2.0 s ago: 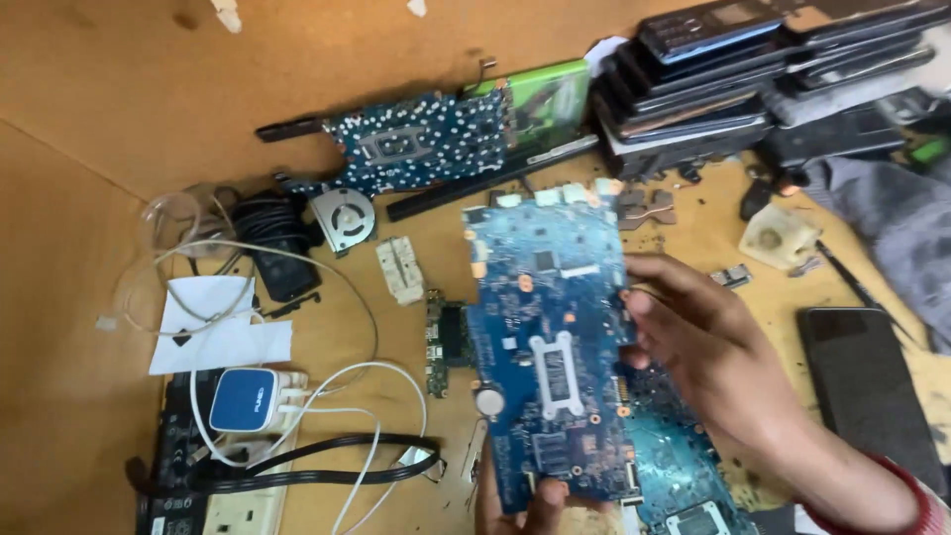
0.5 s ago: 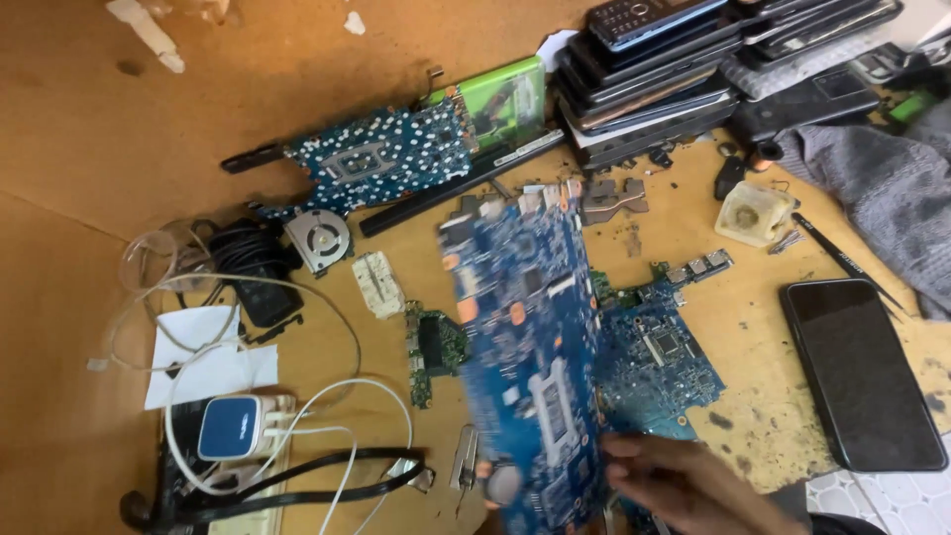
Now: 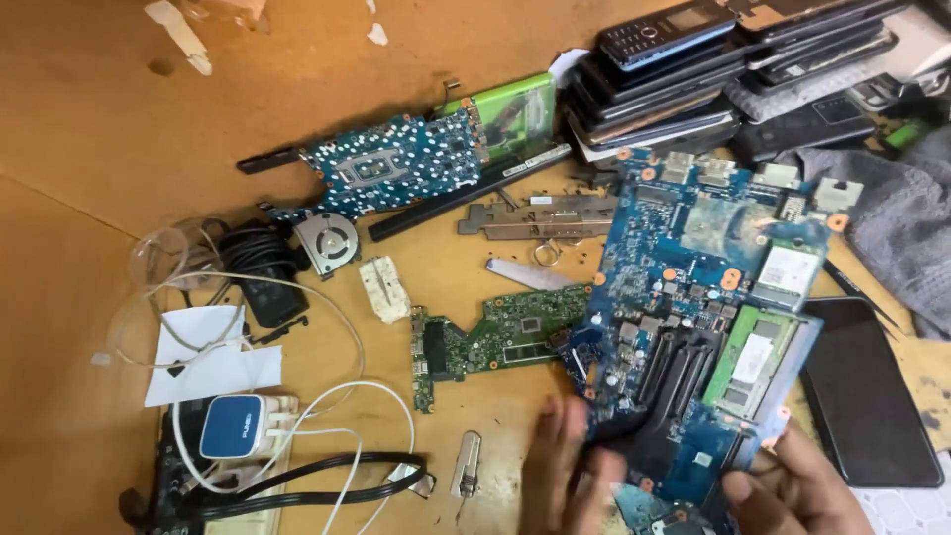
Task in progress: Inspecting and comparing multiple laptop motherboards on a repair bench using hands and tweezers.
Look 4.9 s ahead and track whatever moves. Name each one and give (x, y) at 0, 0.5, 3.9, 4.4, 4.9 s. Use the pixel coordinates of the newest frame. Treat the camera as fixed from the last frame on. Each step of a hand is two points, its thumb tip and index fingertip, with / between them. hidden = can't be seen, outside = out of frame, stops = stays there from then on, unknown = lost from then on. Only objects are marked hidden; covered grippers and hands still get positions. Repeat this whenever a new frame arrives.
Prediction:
large blue laptop motherboard: (706, 334) (686, 361) (666, 357) (661, 357) (658, 355)
left hand: (610, 441)/(609, 442) (586, 534)/(573, 468) unknown
right hand: (739, 470)/(764, 407) (745, 470)/(757, 413) (710, 480)/(743, 422) (698, 464)/(716, 396) (703, 476)/(722, 404)

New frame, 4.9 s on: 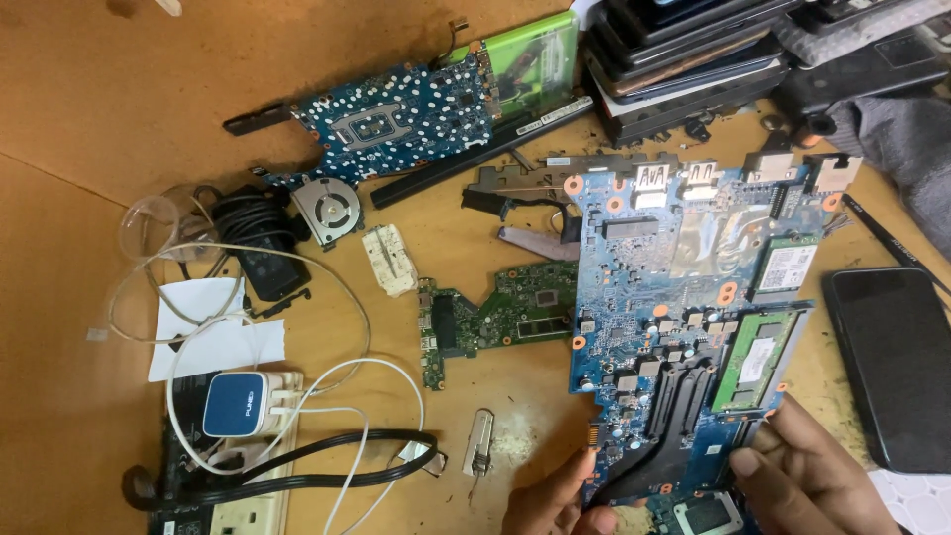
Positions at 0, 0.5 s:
left hand: (584, 523)/(585, 456) (603, 520)/(589, 452)

